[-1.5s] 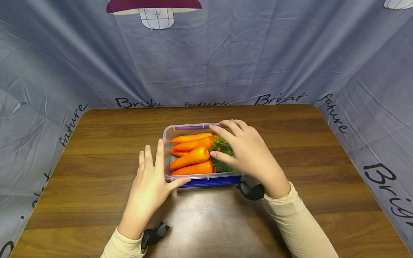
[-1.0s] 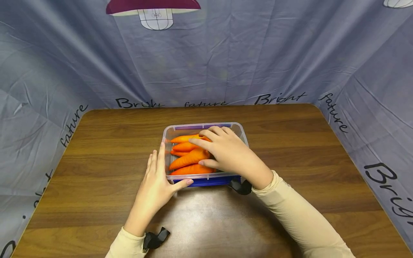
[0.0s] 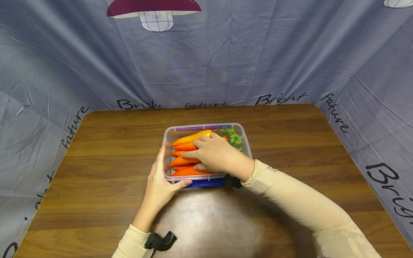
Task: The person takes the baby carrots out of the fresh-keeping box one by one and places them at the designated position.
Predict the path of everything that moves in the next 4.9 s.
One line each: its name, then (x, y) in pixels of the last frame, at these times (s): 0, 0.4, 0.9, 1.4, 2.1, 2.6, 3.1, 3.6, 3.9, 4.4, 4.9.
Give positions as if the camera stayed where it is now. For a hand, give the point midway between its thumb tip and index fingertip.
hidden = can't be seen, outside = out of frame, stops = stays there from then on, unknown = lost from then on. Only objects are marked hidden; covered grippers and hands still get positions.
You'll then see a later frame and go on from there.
orange carrot with green top: (187, 161) (191, 160) (215, 147) (262, 131) (260, 137) (256, 133) (254, 129) (254, 129) (258, 131) stops
right hand: (190, 162) (194, 162) (217, 149) (264, 129) (263, 136) (259, 133) (258, 130) (256, 129) (257, 126) (235, 120) (209, 142)

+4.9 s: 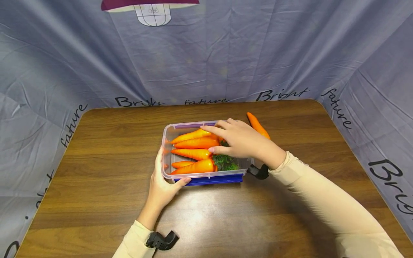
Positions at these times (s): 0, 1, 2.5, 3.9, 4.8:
orange carrot with green top: (198, 143) (198, 143) (285, 131) (275, 126) (276, 123)
right hand: (209, 140) (206, 147) (286, 129) (277, 125) (277, 120)

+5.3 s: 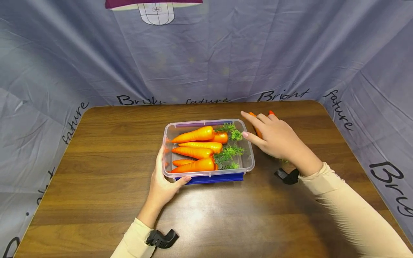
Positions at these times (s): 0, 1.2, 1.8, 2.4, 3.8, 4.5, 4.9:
orange carrot with green top: (196, 166) (196, 166) (192, 167) (193, 166) (207, 154) (304, 132) (309, 136)
right hand: (246, 124) (198, 161) (192, 162) (200, 163) (211, 156) (307, 131) (311, 134)

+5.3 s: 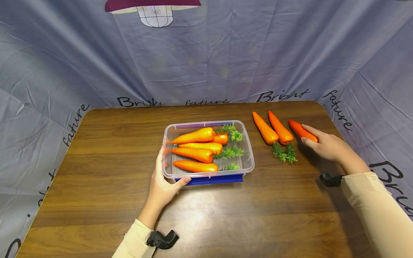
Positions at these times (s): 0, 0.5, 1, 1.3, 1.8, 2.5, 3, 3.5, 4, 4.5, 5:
orange carrot with green top: (303, 132) (297, 128) (293, 128) (295, 131) stops
orange carrot with green top: (195, 154) (195, 154) (195, 154) (195, 154) (195, 154) (195, 154) (195, 154) (192, 154) (192, 154) (194, 153) (217, 146)
right hand: (306, 131) (302, 126) (300, 126) (300, 123) (259, 115) (208, 147) (201, 155) (197, 158) (197, 158) (200, 155) (223, 148)

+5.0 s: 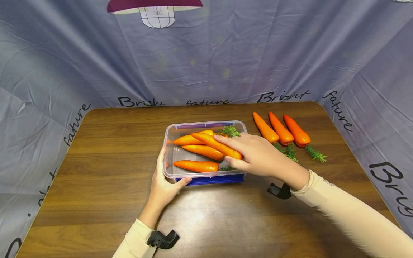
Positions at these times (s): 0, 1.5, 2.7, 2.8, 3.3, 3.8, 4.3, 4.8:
orange carrot with green top: (218, 146) (321, 141) (310, 133) stops
right hand: (224, 148) (325, 140) (312, 131) (316, 131) (316, 126) (273, 116) (221, 125) (203, 137)

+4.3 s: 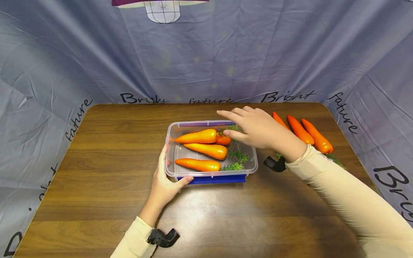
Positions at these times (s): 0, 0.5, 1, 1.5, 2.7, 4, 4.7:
orange carrot with green top: (198, 137) (198, 137) (198, 137) (193, 140) (244, 142) (283, 173) (279, 170)
right hand: (224, 123) (206, 136) (202, 139) (198, 143) (242, 140) (282, 172) (279, 170)

